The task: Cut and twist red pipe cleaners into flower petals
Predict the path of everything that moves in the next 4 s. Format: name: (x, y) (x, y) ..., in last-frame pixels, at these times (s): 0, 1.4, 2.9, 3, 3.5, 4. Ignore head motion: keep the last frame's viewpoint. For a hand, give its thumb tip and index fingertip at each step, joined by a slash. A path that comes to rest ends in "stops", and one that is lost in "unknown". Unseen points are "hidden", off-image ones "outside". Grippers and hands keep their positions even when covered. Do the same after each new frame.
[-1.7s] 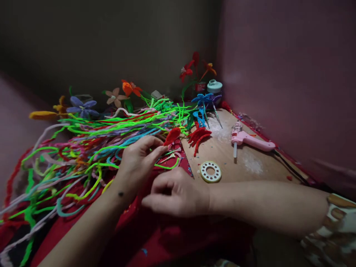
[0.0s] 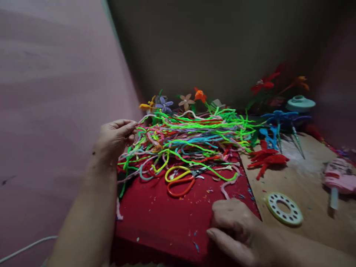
long red pipe cleaner: hidden (129, 125) (217, 159) (216, 157) (211, 159) (209, 156)
left hand: (139, 126)/(137, 127) (130, 135)/(129, 136) (210, 162)/(207, 164) (207, 163)/(207, 160) (193, 160)/(192, 161) (186, 158)/(184, 159)
right hand: (213, 227)/(228, 245) (213, 217)/(221, 235) (226, 164)/(221, 170) (230, 160)/(223, 166) (233, 162)/(238, 175) (238, 155)/(245, 166)

